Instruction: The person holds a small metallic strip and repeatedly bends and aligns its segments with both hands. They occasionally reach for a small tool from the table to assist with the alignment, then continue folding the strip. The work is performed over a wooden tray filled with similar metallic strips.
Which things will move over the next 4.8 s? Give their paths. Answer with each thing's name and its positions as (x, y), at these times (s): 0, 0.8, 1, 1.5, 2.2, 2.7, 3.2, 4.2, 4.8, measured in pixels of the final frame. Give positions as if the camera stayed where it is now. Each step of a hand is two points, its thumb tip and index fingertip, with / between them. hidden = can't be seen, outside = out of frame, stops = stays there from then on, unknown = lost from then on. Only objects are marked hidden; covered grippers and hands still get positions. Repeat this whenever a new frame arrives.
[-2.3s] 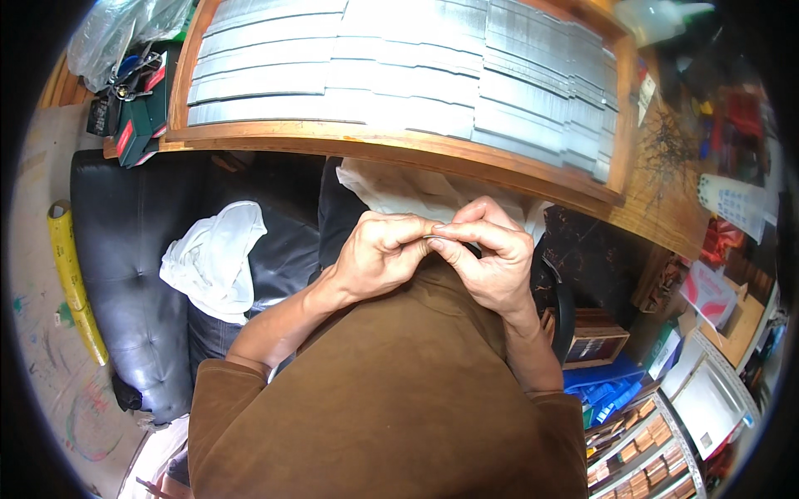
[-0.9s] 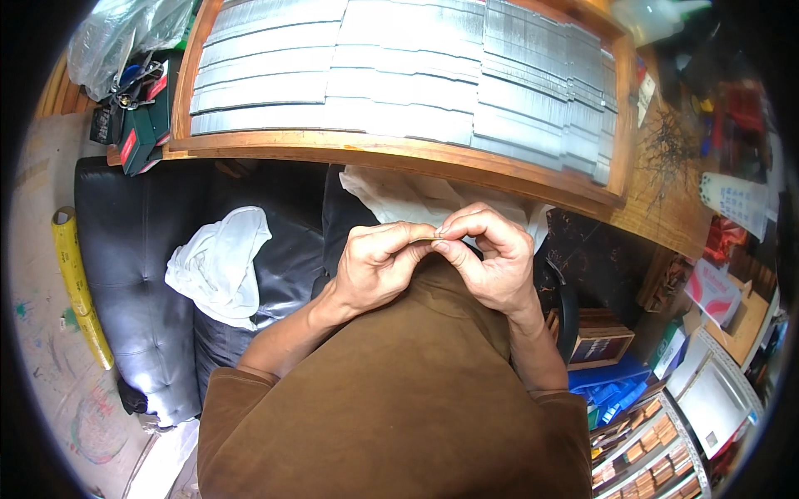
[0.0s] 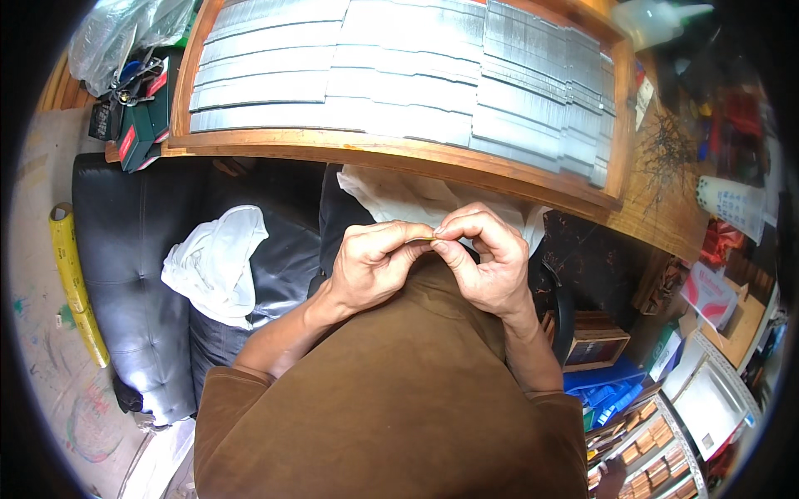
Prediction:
strip of thin metal pins: (424, 241) (423, 239) (423, 239) (428, 236) (452, 248) (465, 270) (552, 220) (440, 245) (436, 246)
left hand: (428, 245)/(434, 230) (426, 244)/(432, 231) (427, 244)/(432, 230) (430, 233)/(438, 227) (456, 253)/(464, 241) (461, 259)/(491, 244) (528, 220)/(569, 204) (437, 252)/(447, 237) (437, 250)/(444, 236)
right hand: (435, 242)/(446, 238) (435, 240)/(443, 234) (435, 238)/(443, 234) (531, 247)/(540, 248) (471, 251)/(477, 241) (471, 272)/(479, 255) (549, 221)/(565, 203) (443, 250)/(446, 236) (446, 249)/(456, 239)

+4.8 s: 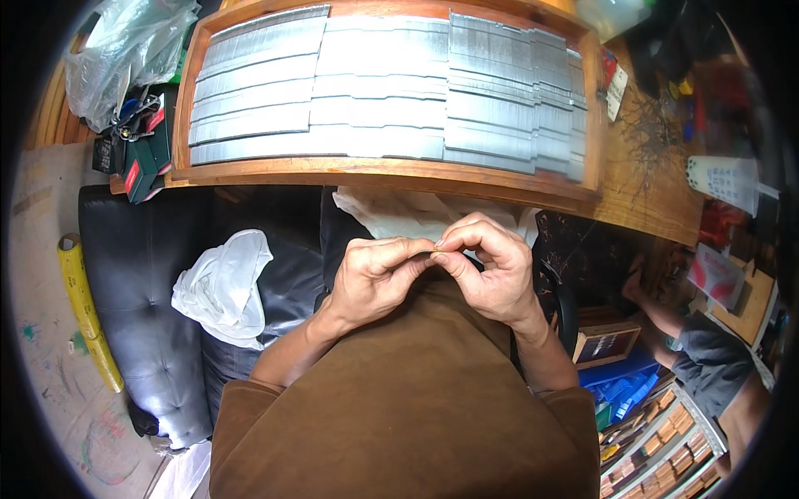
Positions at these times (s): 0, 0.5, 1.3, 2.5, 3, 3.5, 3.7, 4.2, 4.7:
strip of thin metal pins: (427, 254) (427, 254) (418, 247) (645, 264) (423, 263) (427, 257) stops
left hand: (429, 259)/(435, 245) (431, 259)/(437, 243) (435, 250)/(440, 240) (615, 268)/(620, 265) (427, 264)/(439, 252) (430, 263)/(440, 247) stops
right hand: (436, 257)/(445, 247) (438, 253)/(446, 248) (678, 185)/(675, 179) (647, 263)/(655, 252) (429, 266)/(428, 251) (432, 260)/(433, 243) (436, 258)/(441, 249) (438, 257)/(444, 248) (437, 258)/(447, 252)

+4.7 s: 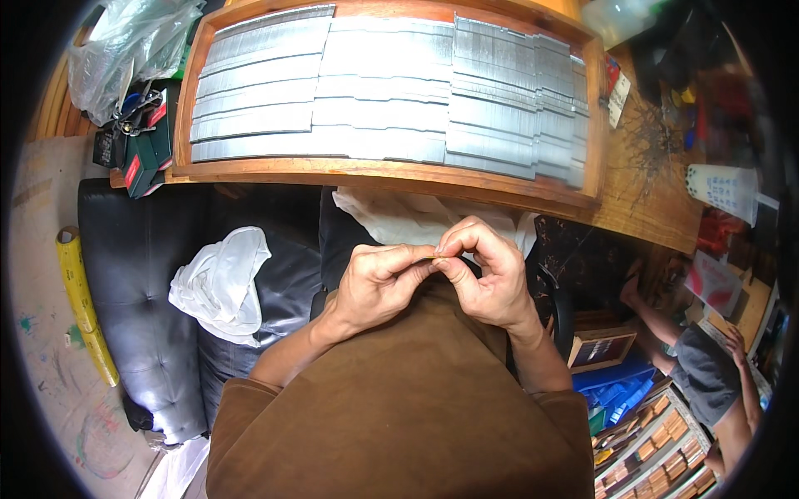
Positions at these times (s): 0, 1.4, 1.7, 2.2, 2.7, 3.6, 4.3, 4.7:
strip of thin metal pins: (429, 259) (426, 263) (425, 262) (425, 263) (432, 270) (425, 254) (427, 250) (424, 243)
left hand: (434, 266)/(440, 251) (428, 266)/(444, 249) (428, 266)/(444, 249) (429, 266)/(441, 252) (451, 247)/(460, 243) (440, 230)/(441, 229) (442, 227)/(445, 230) (434, 242)/(439, 235)
right hand: (436, 260)/(446, 255) (436, 265)/(443, 257) (433, 264)/(440, 255) (432, 264)/(439, 255) (446, 228)/(435, 222) (423, 330)/(426, 306) (411, 313)/(410, 301) (450, 280)/(461, 258)

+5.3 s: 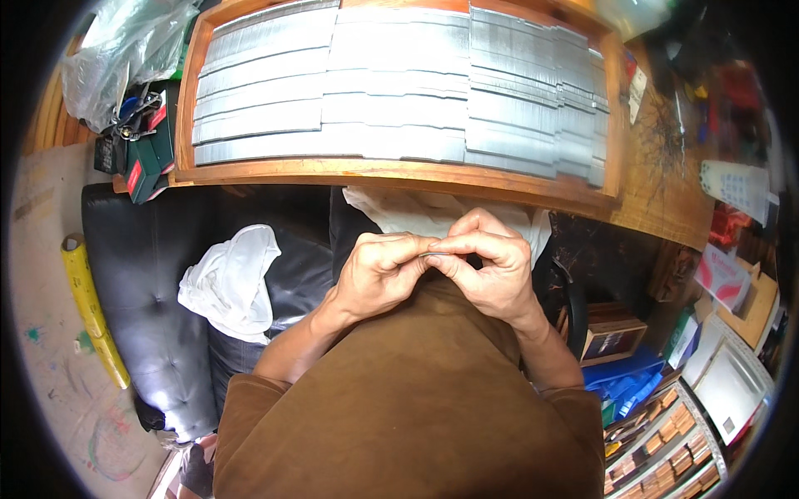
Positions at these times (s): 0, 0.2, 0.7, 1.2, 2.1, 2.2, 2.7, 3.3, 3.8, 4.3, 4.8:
right hand: (433, 257)/(432, 242) (434, 256)/(433, 241) (434, 259)/(444, 249) (437, 260)/(445, 251) (439, 257)/(445, 250) (439, 256)/(443, 248) (444, 253)/(448, 248) (570, 259)/(578, 254) (443, 265)/(448, 257) (446, 258)/(453, 252) (442, 266)/(444, 257)

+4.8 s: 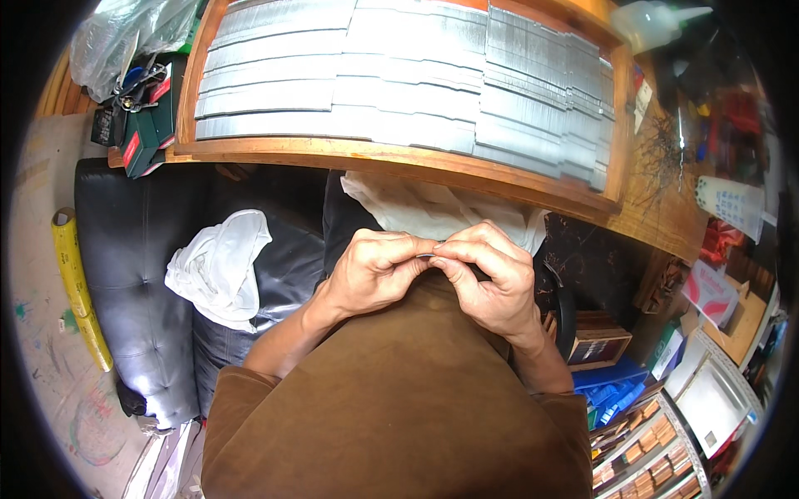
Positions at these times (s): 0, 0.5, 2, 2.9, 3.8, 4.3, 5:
strip of thin metal pins: (427, 256) (427, 256) (459, 272) (436, 242) (435, 241) (436, 246) (447, 253)
left hand: (432, 264)/(440, 247) (434, 264)/(442, 248) (477, 256)/(482, 255) (440, 212)/(442, 211) (439, 214)/(440, 219) (436, 214)/(442, 210) (457, 226)/(461, 221)
right hand: (439, 260)/(442, 250) (438, 258)/(444, 251) (472, 226)/(474, 212) (459, 285)/(464, 280) (460, 285)/(470, 278) (459, 300)/(457, 287) (446, 319)/(446, 304)

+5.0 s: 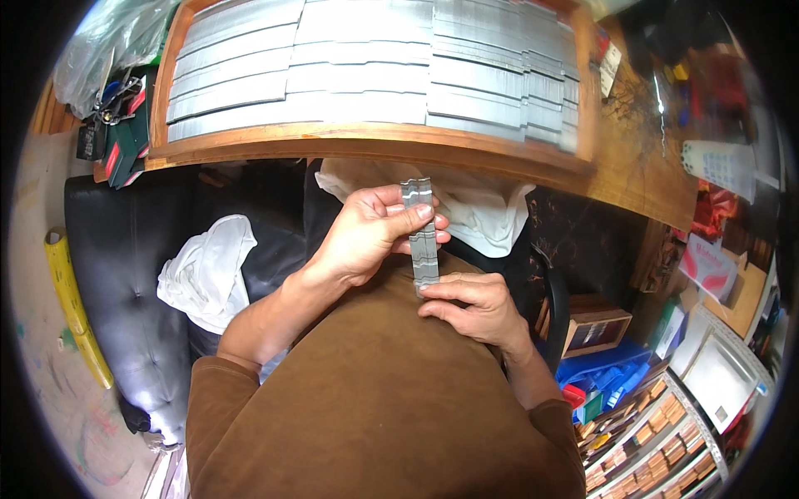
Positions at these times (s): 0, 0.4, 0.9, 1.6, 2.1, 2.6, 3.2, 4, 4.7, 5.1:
strip of thin metal pins: (422, 237) (430, 242) (425, 225) (422, 246) (425, 248) (423, 233) (407, 222) (404, 221) (399, 227) (398, 228)
left hand: (429, 207)/(434, 203) (438, 217)/(439, 217) (437, 205)/(438, 205) (438, 235)/(439, 231) (443, 237)/(448, 229) (439, 206)/(442, 207) (407, 223)/(422, 214) (412, 228)/(419, 215) (408, 233)/(418, 218) (404, 232)/(413, 218)
right hand: (428, 306)/(426, 290) (425, 308)/(424, 295) (409, 297)/(410, 281) (432, 222)/(436, 217) (436, 220)/(437, 218) (433, 190)/(423, 188) (411, 225)/(411, 209) (405, 226)/(411, 213) (401, 232)/(405, 219) (400, 232)/(403, 217)

